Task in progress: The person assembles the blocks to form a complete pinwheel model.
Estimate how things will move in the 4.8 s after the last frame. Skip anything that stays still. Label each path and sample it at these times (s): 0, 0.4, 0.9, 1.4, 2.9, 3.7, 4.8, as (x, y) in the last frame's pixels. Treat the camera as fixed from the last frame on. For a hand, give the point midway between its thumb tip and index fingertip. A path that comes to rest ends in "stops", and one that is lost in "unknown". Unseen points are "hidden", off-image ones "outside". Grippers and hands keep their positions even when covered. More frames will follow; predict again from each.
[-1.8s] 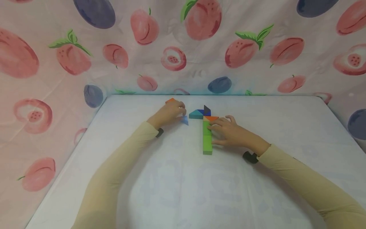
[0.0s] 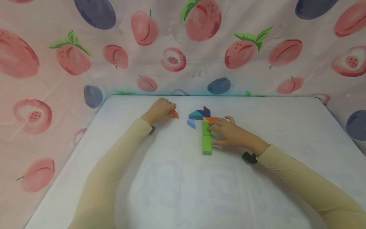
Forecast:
light blue triangular block: (192, 123) (192, 123) (192, 123) (194, 123) (199, 120) (198, 123) (198, 123)
orange triangular block: (174, 114) (182, 122) (188, 124) (191, 125) (195, 125) (192, 126) (190, 131)
left hand: (174, 113) (184, 121) (191, 124) (194, 124) (196, 124) (193, 126) (192, 129)

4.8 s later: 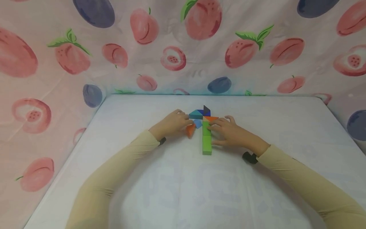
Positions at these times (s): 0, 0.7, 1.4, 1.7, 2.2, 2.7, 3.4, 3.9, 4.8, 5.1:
light blue triangular block: (198, 123) (198, 123) (198, 123) (198, 123) (197, 122) (198, 122) (186, 125) (184, 123) (186, 127) (189, 128)
left hand: (192, 128) (197, 132) (188, 128) (194, 127) (197, 120) (199, 121) (187, 122) (185, 121) (188, 126) (191, 127)

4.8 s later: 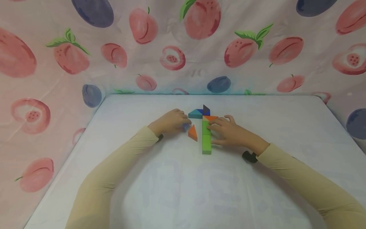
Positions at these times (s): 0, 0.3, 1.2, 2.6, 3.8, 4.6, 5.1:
left hand: (188, 126) (191, 126) (189, 125) (192, 125) (192, 128) (198, 131) (197, 127)

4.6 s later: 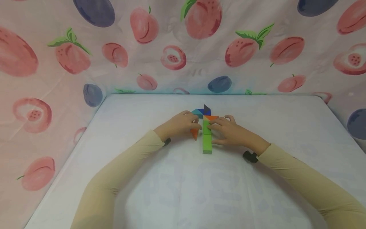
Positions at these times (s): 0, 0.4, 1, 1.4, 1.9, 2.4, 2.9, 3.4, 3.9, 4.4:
orange triangular block: (194, 133) (194, 130) (197, 126) (198, 124) stops
left hand: (198, 131) (197, 127) (200, 121) (194, 120) (196, 118) (196, 121) (198, 122) (195, 119) (195, 120) (197, 121)

